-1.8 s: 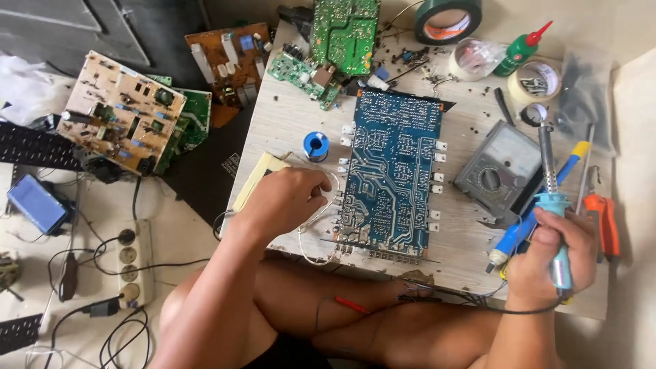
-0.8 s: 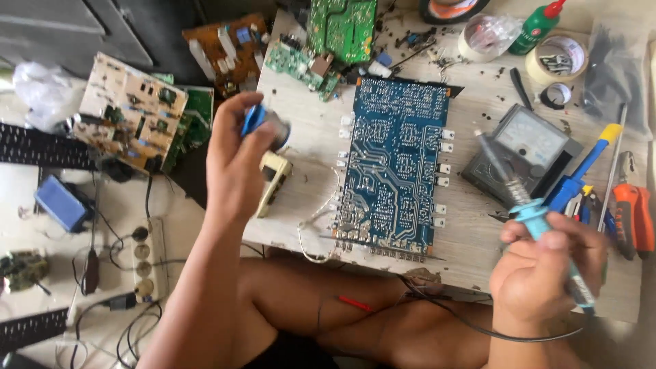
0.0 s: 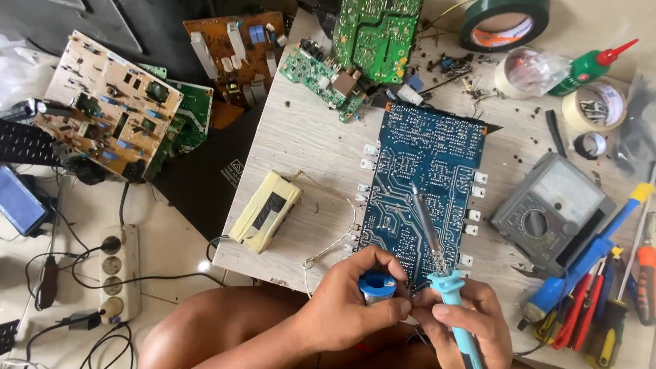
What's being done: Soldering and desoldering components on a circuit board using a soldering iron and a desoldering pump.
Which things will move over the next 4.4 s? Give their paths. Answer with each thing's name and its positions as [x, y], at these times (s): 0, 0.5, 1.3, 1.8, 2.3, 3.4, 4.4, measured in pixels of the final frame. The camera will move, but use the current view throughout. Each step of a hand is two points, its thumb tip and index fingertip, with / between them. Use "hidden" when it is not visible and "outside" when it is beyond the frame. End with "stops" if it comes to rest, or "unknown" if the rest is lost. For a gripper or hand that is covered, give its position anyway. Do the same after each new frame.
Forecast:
light blue soldering iron: [446, 283] [501, 269] [505, 245] [435, 282] [465, 274] [464, 278] [460, 275]
blue solder wire spool: [377, 287] [331, 235] [352, 232] [371, 297] [352, 264] [348, 239] [349, 239]
left hand: [407, 304]/[400, 280] [356, 243]/[348, 221] [377, 239]/[367, 217] [385, 318]/[389, 274] [371, 274]/[365, 242] [359, 240]/[355, 216] [359, 241]/[355, 217]
right hand: [412, 316]/[437, 308] [477, 307]/[502, 299] [530, 287]/[513, 267] [409, 317]/[435, 313] [437, 299]/[458, 303] [482, 293]/[483, 282] [478, 288]/[479, 279]

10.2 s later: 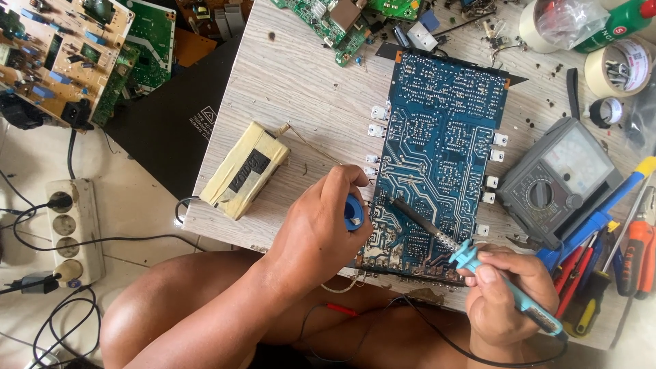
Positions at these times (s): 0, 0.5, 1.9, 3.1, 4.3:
light blue soldering iron: [464, 255] [462, 256] [461, 255] [468, 259] outside
blue solder wire spool: [353, 212] [356, 213] [356, 211] [355, 210] [302, 213]
left hand: [365, 213]/[361, 183] [366, 214]/[365, 185] [366, 212]/[362, 182] [366, 211]/[364, 180] [331, 224]/[305, 187]
right hand: [487, 271]/[488, 259] [483, 271]/[484, 260] [482, 270]/[484, 259] [489, 273]/[491, 263] outside

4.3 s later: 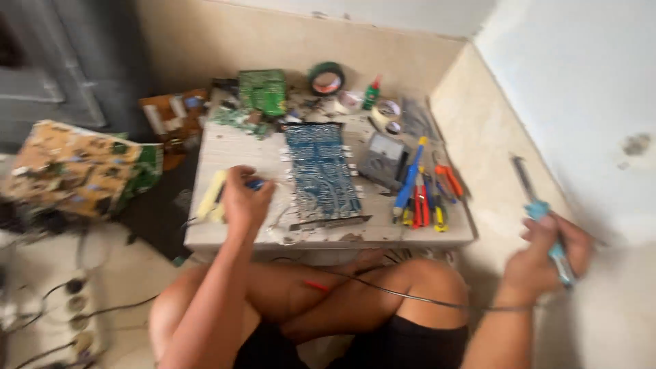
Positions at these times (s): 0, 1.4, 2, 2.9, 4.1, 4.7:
light blue soldering iron: [537, 212] [366, 159] [342, 171] [353, 168] [386, 174] [374, 168]
blue solder wire spool: [254, 184] hidden hidden [276, 203] stops
left hand: [269, 184]/[252, 173] [280, 169]/[275, 166] [265, 156]/[271, 131] [250, 164]/[248, 145] [289, 175]/[284, 175] [288, 177]/[285, 176]
right hand: [551, 220]/[554, 221] [383, 154]/[380, 164] [354, 168]/[350, 171] [365, 174]/[365, 167] [398, 176]/[394, 170] [384, 169]/[383, 165]

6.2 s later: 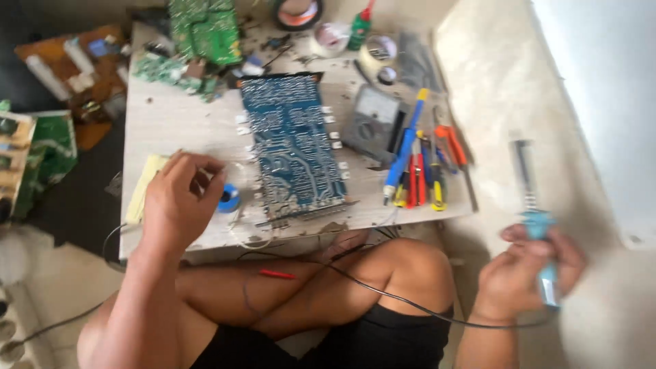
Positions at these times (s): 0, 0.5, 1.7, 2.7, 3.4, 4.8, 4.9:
light blue soldering iron: [535, 221] [493, 266] [491, 265] [436, 299] [344, 195] [318, 197] [318, 198]
blue and yellow desoldering pump: [406, 147] [411, 137] [209, 226] [351, 354] [198, 122] [241, 152] [242, 152]
left hand: [220, 176]/[218, 171] [419, 171]/[415, 178] [270, 299]/[246, 221] outside/[338, 358] [200, 102]/[203, 91] [226, 126]/[232, 99] [229, 129]/[228, 98]
right hand: [541, 239]/[549, 238] [479, 281]/[485, 276] [484, 280]/[484, 274] [464, 328]/[452, 311] [356, 198]/[358, 190] [325, 202]/[328, 195] [325, 203]/[327, 196]

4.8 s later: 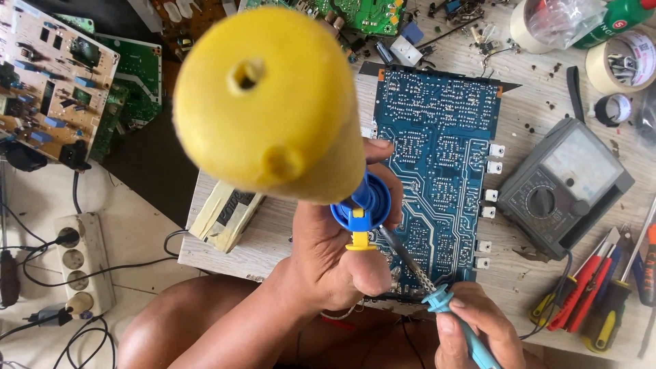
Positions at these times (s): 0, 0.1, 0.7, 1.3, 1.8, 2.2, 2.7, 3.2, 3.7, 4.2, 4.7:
light blue soldering iron: [439, 299] [437, 300] [433, 304] [431, 303] [432, 303] [433, 302] [434, 306] [551, 321] [489, 335] [552, 323] [481, 325]
blue and yellow desoldering pump: [354, 195] [354, 195] [353, 197] [352, 197] [357, 199] [363, 204] [376, 239] [360, 248] outside [305, 174] [315, 159]
left hand: [375, 278]/[386, 157] [376, 279]/[381, 156] [374, 281]/[379, 155] [373, 280]/[369, 162] [377, 280]/[371, 162] [386, 285]/[393, 163] [418, 313]/[404, 193] [396, 336]/[379, 218] outside/[430, 358] [315, 198]/[303, 169] [295, 184]/[302, 138]
right hand: [449, 315]/[456, 305] [448, 315]/[453, 305] [439, 317]/[448, 309] [436, 318]/[446, 309] [437, 317]/[448, 309] [437, 317]/[447, 308] [437, 322]/[446, 317] outside/[577, 335] [513, 360]/[501, 343] [562, 348]/[580, 344] [490, 350]/[504, 332]

